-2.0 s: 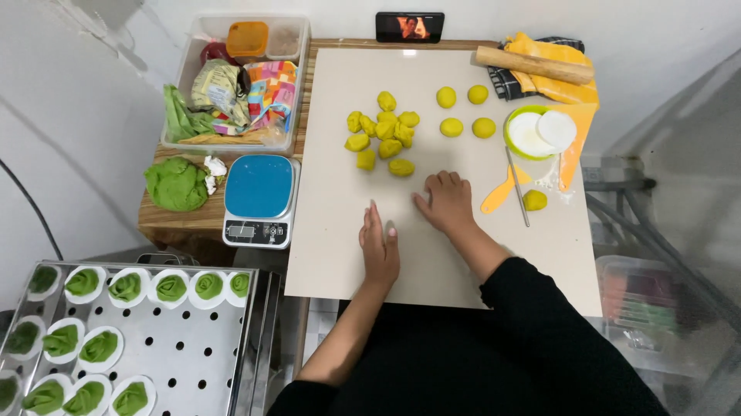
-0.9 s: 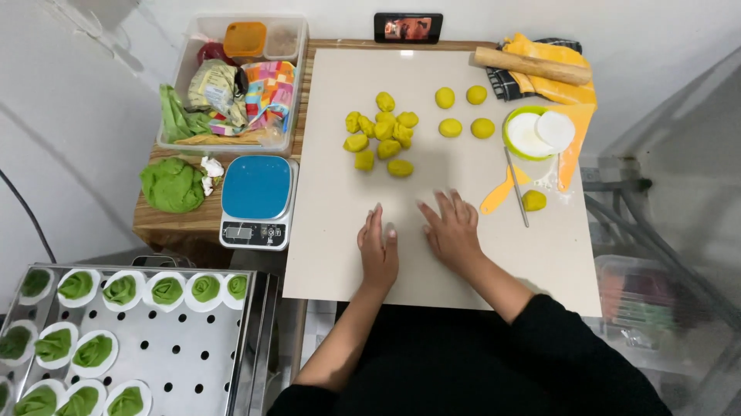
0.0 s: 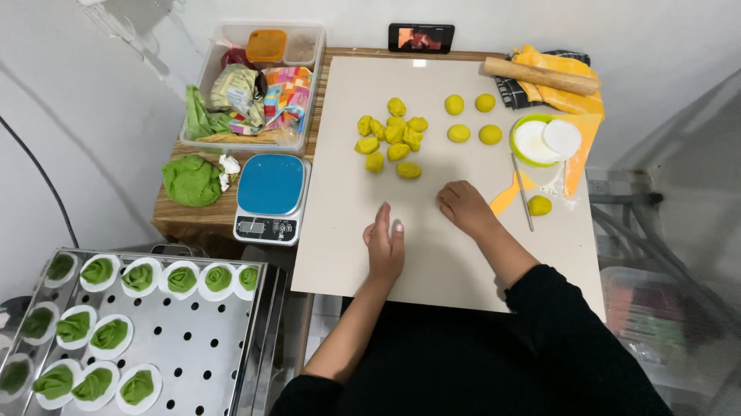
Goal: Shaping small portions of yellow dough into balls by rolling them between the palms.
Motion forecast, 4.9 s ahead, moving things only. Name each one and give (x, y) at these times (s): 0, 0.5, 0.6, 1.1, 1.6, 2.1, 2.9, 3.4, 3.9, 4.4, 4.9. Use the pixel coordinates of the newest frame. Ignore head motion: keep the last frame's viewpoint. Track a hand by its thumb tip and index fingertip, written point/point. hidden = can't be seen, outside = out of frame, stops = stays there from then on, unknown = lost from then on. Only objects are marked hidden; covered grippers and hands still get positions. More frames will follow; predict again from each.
left hand: (398, 224)/(386, 205) (403, 225)/(388, 205) (402, 226)/(388, 204) (404, 223)/(390, 203) (403, 229)/(386, 208) (403, 225)/(385, 204) (406, 225)/(391, 202) (406, 226)/(394, 204) (410, 227)/(404, 210) stops
right hand: (438, 203)/(440, 199) (435, 248)/(446, 249) (444, 229)/(436, 210) (424, 178)/(437, 153) (434, 211)/(434, 185) (428, 167)/(436, 143) (435, 222)/(446, 232) (442, 168)/(437, 170) (444, 230)/(464, 236) (424, 185)/(443, 168) (446, 208)/(445, 204)

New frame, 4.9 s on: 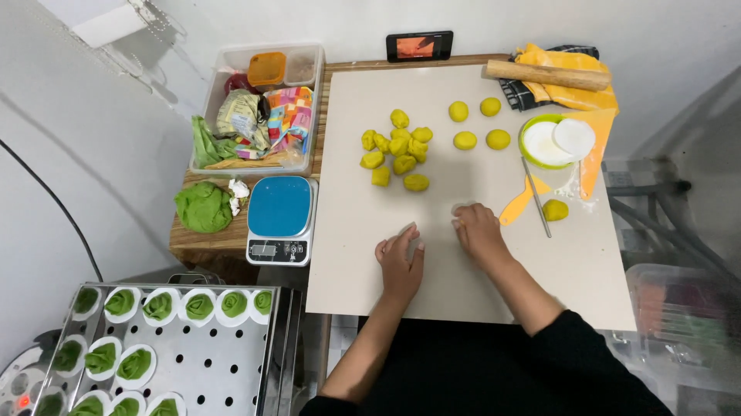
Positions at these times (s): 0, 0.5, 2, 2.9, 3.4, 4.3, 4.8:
right hand: (458, 221)/(457, 217) (436, 207)/(451, 211) (434, 250)/(451, 246) (459, 215)/(467, 217) (428, 225)/(446, 233) (458, 230)/(457, 220) (448, 211)/(442, 203)

